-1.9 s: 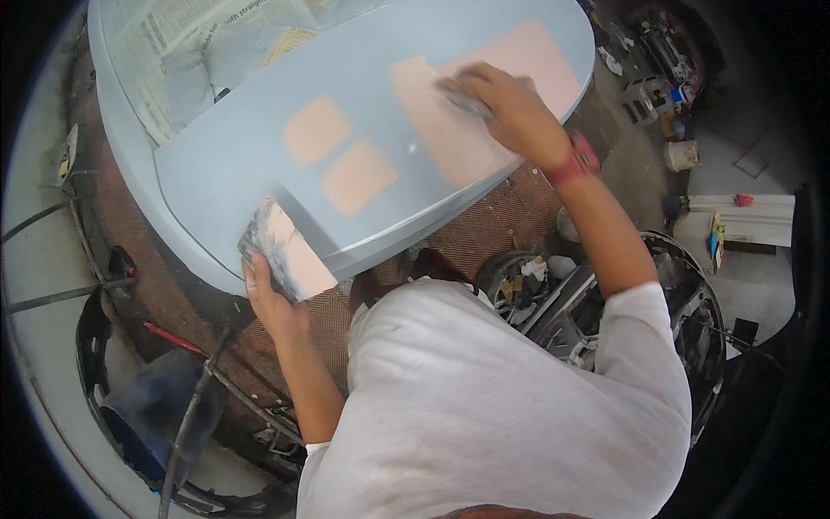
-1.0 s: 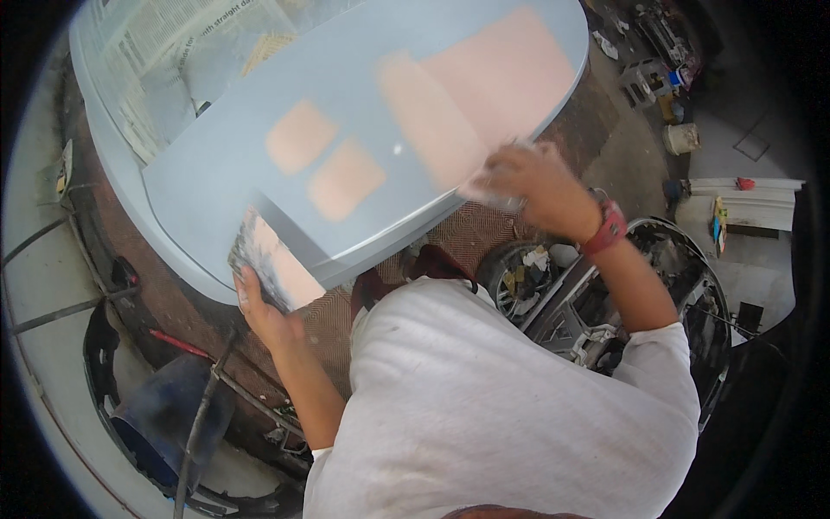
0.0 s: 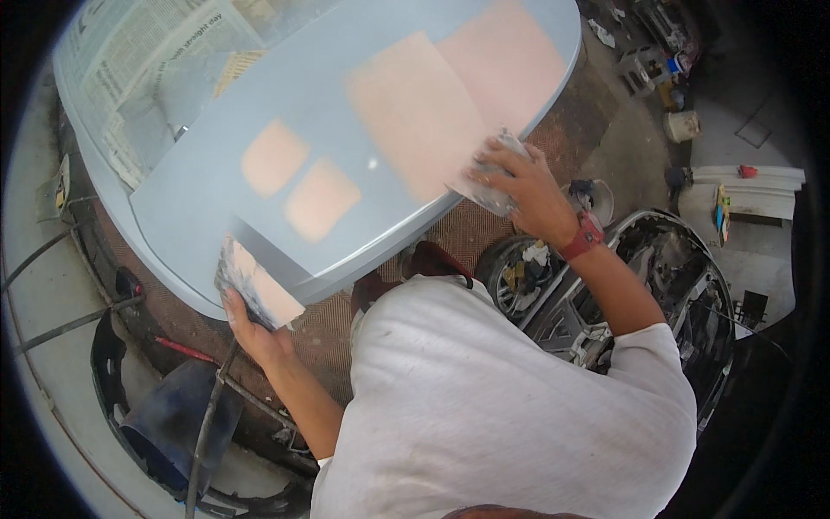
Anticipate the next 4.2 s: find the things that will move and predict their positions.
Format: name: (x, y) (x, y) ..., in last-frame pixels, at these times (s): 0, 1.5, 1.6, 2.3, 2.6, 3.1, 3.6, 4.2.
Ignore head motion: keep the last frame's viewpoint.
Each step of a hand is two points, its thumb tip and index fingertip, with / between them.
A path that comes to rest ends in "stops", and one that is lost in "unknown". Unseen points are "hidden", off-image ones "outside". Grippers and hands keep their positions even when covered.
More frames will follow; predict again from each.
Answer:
large metal putty plate: (258, 283) (255, 286) (256, 286) (254, 286) (254, 285) (249, 290) (388, 149) (267, 218)
small metal putty spreader: (490, 178) (434, 48) (434, 48) (519, 140) (433, 34) (481, 149) (528, 148) (512, 57)
left hand: (229, 289)/(228, 272) (228, 294)/(226, 274) (227, 294)/(227, 274) (224, 292)/(227, 272) (225, 292)/(229, 272) (222, 296)/(225, 275) (363, 150)/(342, 135) (235, 230)/(231, 209)
right hand: (504, 198)/(472, 177) (470, 54)/(430, 39) (465, 53)/(428, 39) (532, 142)/(497, 120) (465, 37)/(428, 27) (504, 150)/(474, 141) (540, 157)/(508, 121) (525, 66)/(492, 47)

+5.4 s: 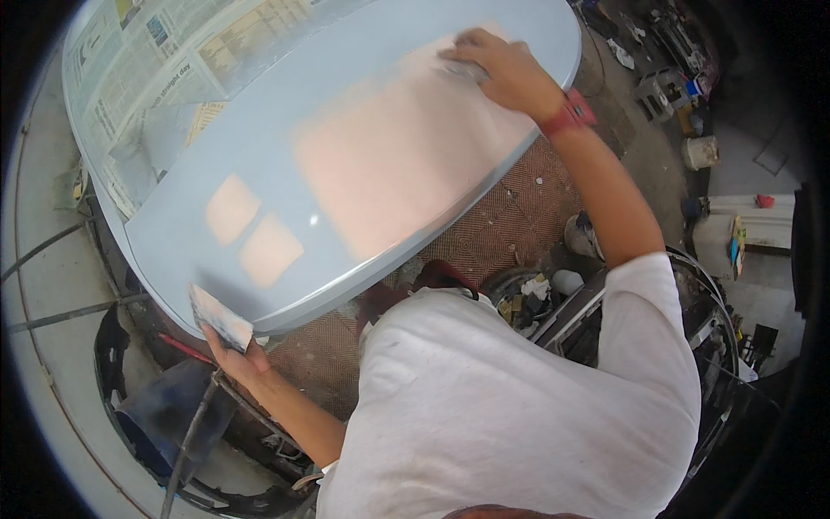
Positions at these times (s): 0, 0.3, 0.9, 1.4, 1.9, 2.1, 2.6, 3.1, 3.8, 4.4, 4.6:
large metal putty plate: (222, 319) (220, 321) (219, 325) (216, 326) (215, 330) (217, 323) (225, 321) (299, 231) (488, 115) (373, 248) (362, 251)
small metal putty spreader: (462, 67) (417, 53) (515, 169) (437, 51) (527, 164) (489, 83) (449, 93) (532, 162) (531, 94) (454, 29) (472, 61)
left hand: (203, 327)/(208, 311) (202, 328)/(208, 313) (202, 330)/(206, 315) (201, 333)/(205, 317) (202, 334)/(206, 319) (202, 331)/(207, 315) (203, 326)/(209, 307) (264, 227)/(264, 206) (471, 101)/(451, 99) (342, 247)/(326, 231) (330, 251)/(312, 237)
right hand: (484, 73)/(446, 54) (445, 57)/(411, 50) (539, 169)/(501, 151) (469, 55)/(435, 47) (539, 171)/(508, 152) (508, 88)/(472, 69) (486, 93)/(445, 82) (548, 188)/(516, 156) (545, 127)/(509, 104) (488, 30)/(451, 25) (499, 58)/(465, 51)

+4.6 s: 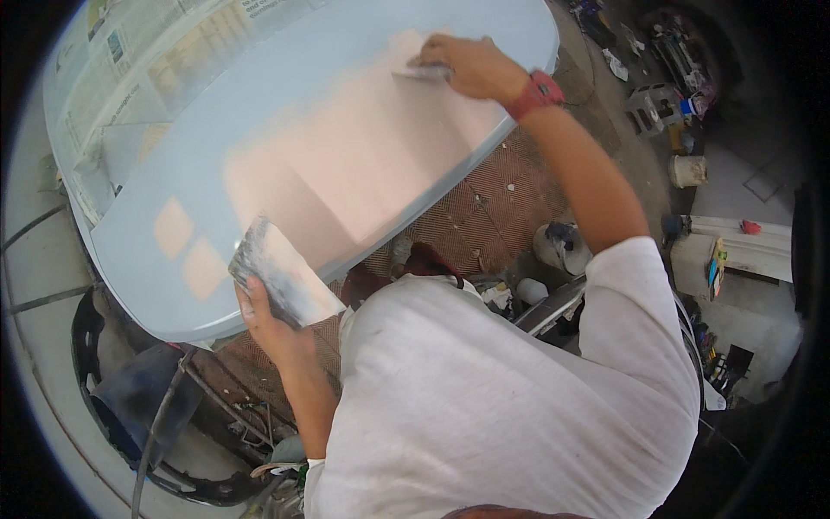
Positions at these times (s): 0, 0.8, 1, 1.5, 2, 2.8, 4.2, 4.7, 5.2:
large metal putty plate: (284, 274) (278, 270) (282, 269) (307, 211) (402, 149) (349, 231) (325, 233) (320, 244) (337, 230)
small metal putty spreader: (423, 71) (409, 32) (406, 62) (489, 174) (506, 130) (427, 24) (481, 140) (444, 27) (482, 117)
left hand: (250, 276)/(243, 256) (242, 272)/(238, 250) (248, 272)/(243, 250) (275, 209)/(272, 188) (373, 133)/(374, 121) (315, 228)/(309, 207) (292, 229)/(284, 210) (287, 243)/(279, 222) (305, 223)/(296, 206)
right hand: (454, 69)/(417, 61) (442, 39)/(407, 25) (442, 66)/(406, 56) (506, 192)/(470, 170) (513, 159)/(479, 124) (455, 31)/(419, 22) (499, 150)/(468, 138) (469, 34)/(438, 21) (499, 124)/(472, 104)

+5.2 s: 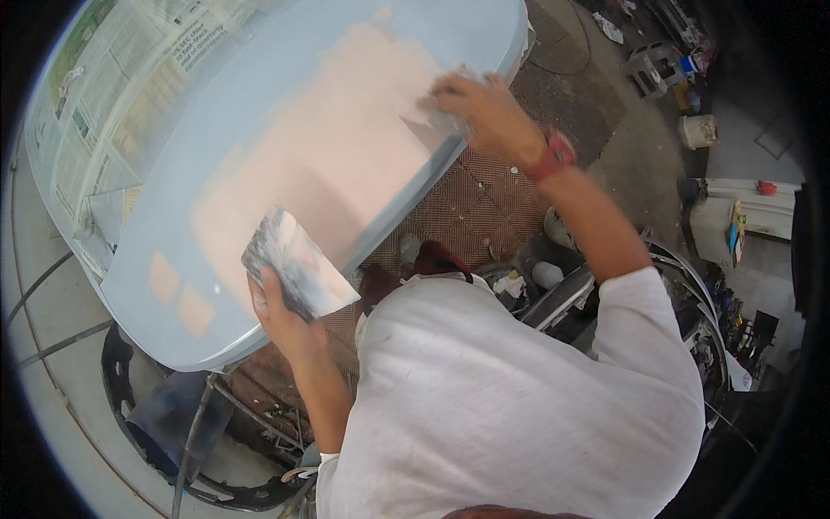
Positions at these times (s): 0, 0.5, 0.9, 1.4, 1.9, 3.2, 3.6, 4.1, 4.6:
large metal putty plate: (298, 265) (298, 278) (309, 273) (336, 168) (334, 153) (321, 271) (326, 278) (326, 272) (291, 302)
small metal putty spreader: (441, 117) (394, 7) (401, 80) (443, 210) (433, 161) (415, 11) (387, 56) (488, 129) (473, 196)
left hand: (263, 266)/(260, 245) (264, 284)/(259, 263) (275, 274)/(274, 252) (309, 174)/(307, 156) (307, 167)/(298, 151) (291, 277)/(284, 256) (294, 281)/(287, 259) (291, 273)/(287, 250) (265, 312)/(253, 292)
right hand: (462, 121)/(426, 105) (413, 11)/(385, 6) (433, 76)/(397, 71) (460, 207)/(414, 185) (464, 179)/(406, 176) (440, 15)/(405, 6) (414, 49)/(383, 48) (517, 129)/(483, 109) (476, 215)/(447, 181)

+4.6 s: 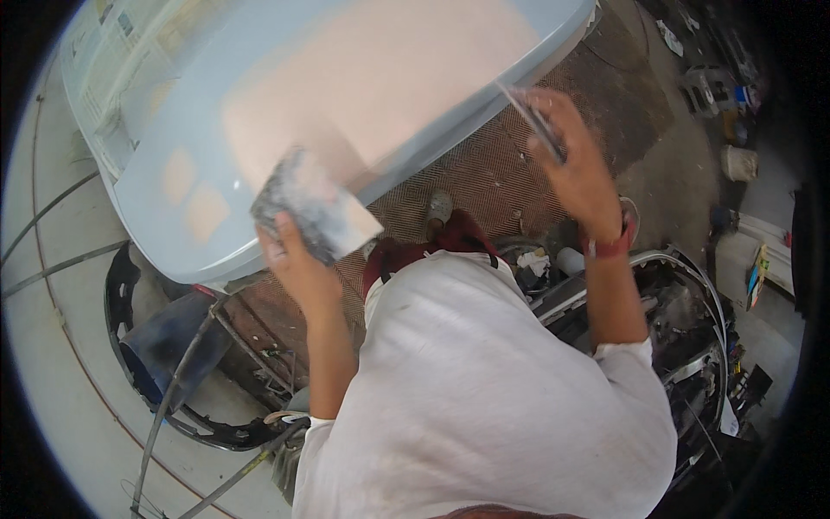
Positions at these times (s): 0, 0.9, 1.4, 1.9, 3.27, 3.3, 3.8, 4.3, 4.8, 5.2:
large metal putty plate: (315, 208) (289, 286) (280, 296) (292, 297) (300, 297) (301, 297) (303, 293) stops
small metal putty spreader: (533, 122) (362, 266) (396, 248) (389, 185) (404, 180) (408, 181) (429, 161) (458, 161) (388, 186) (355, 209)
left hand: (284, 211)/(275, 193) (268, 285)/(261, 250) (255, 295)/(253, 272) (270, 296)/(269, 277) (281, 293)/(280, 273) (281, 293)/(280, 273) (283, 290)/(281, 267) stops
right hand: (533, 145)/(508, 100) (376, 294)/(337, 266) (385, 260)/(390, 227) (367, 216)/(354, 193) (381, 207)/(369, 185) (385, 208)/(373, 186) (406, 187)/(394, 164) (431, 179)/(438, 151) (356, 198)/(362, 165) (330, 229)/(330, 202)

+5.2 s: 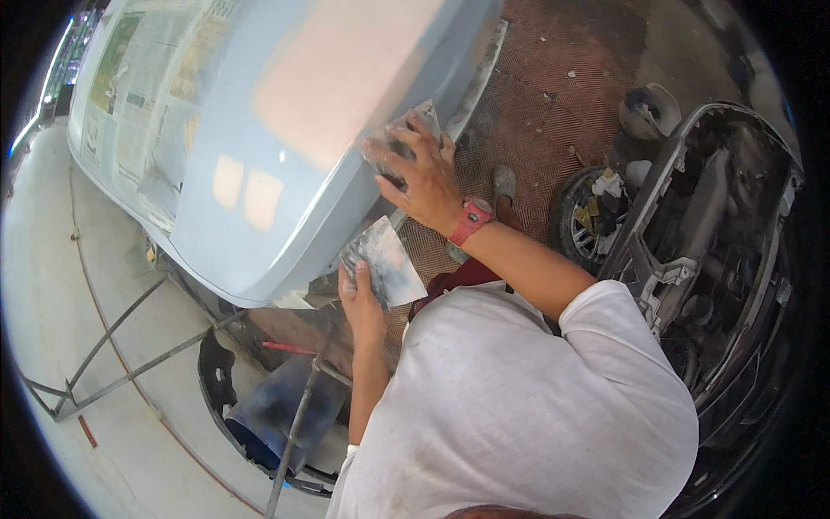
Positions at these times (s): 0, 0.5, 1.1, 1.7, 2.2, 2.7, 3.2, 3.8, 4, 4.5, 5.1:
large metal putty plate: (383, 263) (384, 268) (345, 255) (349, 210) (361, 251) (375, 252) (366, 254) (347, 248) (350, 254) (347, 267) (341, 207)
small metal putty spreader: (401, 143) (426, 54) (393, 148) (436, 177) (441, 72) (440, 65) (418, 87) (395, 142) (407, 156) (433, 85) (411, 223)
left hand: (361, 263)/(355, 248) (360, 268)/(357, 252) (319, 265)/(310, 248) (322, 220)/(296, 215) (330, 255)/(326, 237) (349, 254)/(346, 236) (338, 254)/(336, 237) (318, 251)/(314, 233) (317, 257)/(313, 236) (319, 270)/(314, 252) (315, 216)/(306, 198)
right hand: (385, 175)/(374, 142) (420, 71)/(417, 39) (374, 188)/(364, 149) (439, 229)/(405, 200) (431, 89)/(434, 54) (434, 80)/(434, 47) (405, 103)/(405, 67) (368, 173)/(365, 132) (392, 177)/(387, 140) (426, 98)/(426, 67) (414, 252)/(392, 218)

